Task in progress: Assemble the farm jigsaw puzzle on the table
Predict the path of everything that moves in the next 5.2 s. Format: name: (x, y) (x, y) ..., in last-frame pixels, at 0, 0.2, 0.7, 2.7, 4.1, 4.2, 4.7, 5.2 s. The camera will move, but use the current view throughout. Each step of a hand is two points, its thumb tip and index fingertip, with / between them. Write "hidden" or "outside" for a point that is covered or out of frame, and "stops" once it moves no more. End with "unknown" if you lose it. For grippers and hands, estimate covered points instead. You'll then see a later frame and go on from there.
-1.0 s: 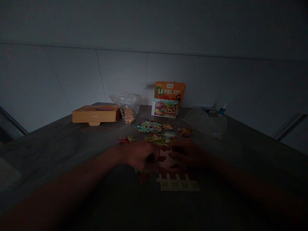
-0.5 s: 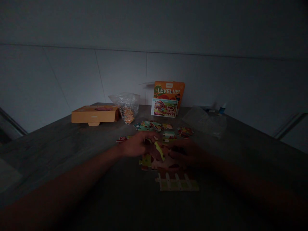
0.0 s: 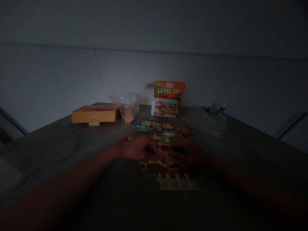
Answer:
green and brown puzzle piece: (154, 162) (153, 163) (154, 168) (177, 133) (177, 136) stops
white fence puzzle piece: hidden hidden hidden (139, 128) (163, 154) (164, 154) (159, 153) (159, 157)
left hand: (157, 160)/(153, 158) (157, 161)/(154, 158) (157, 170)/(152, 164) (142, 130)/(145, 130) (157, 151)/(161, 147) (157, 150)/(162, 145) (160, 144)/(163, 144) (164, 152)/(164, 147)
right hand: (171, 153)/(165, 151) (171, 154)/(165, 151) (169, 161)/(165, 159) (180, 130)/(180, 136) (168, 152)/(170, 153) (169, 150)/(170, 152) (168, 152)/(170, 152) (168, 160)/(168, 158)

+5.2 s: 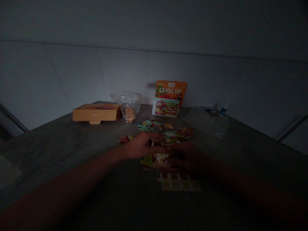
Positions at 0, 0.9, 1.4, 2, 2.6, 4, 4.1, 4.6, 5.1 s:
white fence puzzle piece: (160, 157) (162, 160) (154, 173) (151, 185) (152, 182) stops
left hand: (165, 152)/(165, 147) (162, 155)/(165, 151) (155, 168)/(162, 164) (153, 178)/(155, 175) (150, 193)/(162, 178) (149, 192)/(160, 176) (149, 191)/(161, 175) (149, 191)/(157, 176) (149, 191)/(159, 177)
right hand: (170, 160)/(169, 158) (169, 156)/(169, 157) (169, 159)/(168, 162) (169, 159)/(171, 163) (169, 159)/(170, 163) (169, 160)/(171, 164) stops

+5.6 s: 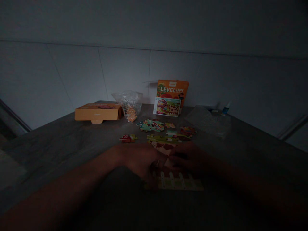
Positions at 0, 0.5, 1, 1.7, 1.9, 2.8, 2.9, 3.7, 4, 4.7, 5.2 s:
assembled cow puzzle section: (169, 157) (169, 157) (169, 157) (169, 157) (170, 157) (167, 164) (167, 164) (167, 164) (167, 164) (167, 165) (165, 168)
green and brown puzzle piece: (180, 135) (180, 135) (180, 135) (184, 130) (185, 130) (185, 130) (185, 130) (185, 130) hidden hidden hidden
white fence puzzle piece: (154, 181) (154, 181) (154, 182) (154, 179) (153, 180) (150, 192) (150, 192) (150, 192) (150, 192) (150, 192) (147, 198)
light blue sky puzzle piece: hidden hidden hidden hidden hidden (146, 128) (146, 128) (145, 127) (154, 127) (167, 135) (159, 128)
left hand: (153, 190)/(164, 176) (153, 188)/(160, 179) (153, 186)/(157, 177) (158, 154)/(158, 146) (159, 154)/(158, 143) (148, 136)/(148, 128) (143, 129)/(140, 122) (142, 132)/(139, 131) (149, 134)/(148, 130) (161, 140)/(165, 129) (155, 134)/(157, 124)
right hand: (171, 159)/(172, 163) (171, 159)/(172, 163) (172, 158)/(173, 163) (184, 136)/(183, 137) (182, 137)/(180, 136) (180, 141)/(186, 145) (179, 141)/(186, 145) (179, 141)/(185, 145) (177, 140)/(177, 136) (171, 142)/(168, 129) (172, 144)/(168, 131)

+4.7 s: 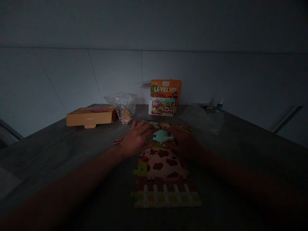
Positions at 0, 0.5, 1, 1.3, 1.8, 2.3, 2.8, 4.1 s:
assembled cow puzzle section: (162, 166) (160, 169) (159, 177) stops
white fence puzzle piece: (145, 196) (142, 202) (136, 216) (137, 212) stops
light blue sky puzzle piece: (161, 136) (153, 129) (155, 138) (154, 139) (158, 142) (156, 141) stops
red barn puzzle piece: (119, 141) (119, 141) (119, 141) (119, 141) (119, 141) (119, 141) (119, 141) (136, 129)
left hand: (155, 141)/(158, 130) (149, 135)/(151, 125) (151, 144)/(153, 135) (151, 143)/(153, 135) (151, 145)/(154, 140) (151, 147)/(157, 146) (150, 147)/(157, 147) (132, 131)/(133, 128)
right hand: (165, 142)/(162, 129) (167, 144)/(163, 131) (165, 149)/(162, 135) (165, 149)/(162, 137) (165, 149)/(161, 139) (165, 149)/(158, 148) (165, 149)/(159, 147) (167, 147)/(161, 141)

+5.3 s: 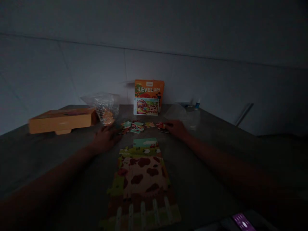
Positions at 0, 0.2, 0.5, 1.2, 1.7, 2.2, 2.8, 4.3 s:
teal multicolored puzzle piece: hidden hidden (122, 131) (114, 132) (126, 131) (132, 141) (139, 136) hidden
left hand: (122, 135)/(122, 127) (121, 135)/(121, 130) (117, 133)/(116, 129) (117, 136)/(115, 133) (121, 137)/(119, 132) (127, 138)/(129, 137) (131, 142)/(134, 140) (136, 135)/(140, 120)
right hand: (167, 125)/(164, 123) (166, 127)/(163, 125) (166, 126)/(164, 124) (164, 127)/(162, 126) (161, 131)/(158, 129) (144, 163)/(133, 150) (149, 141)/(144, 141) (160, 128)/(161, 121)

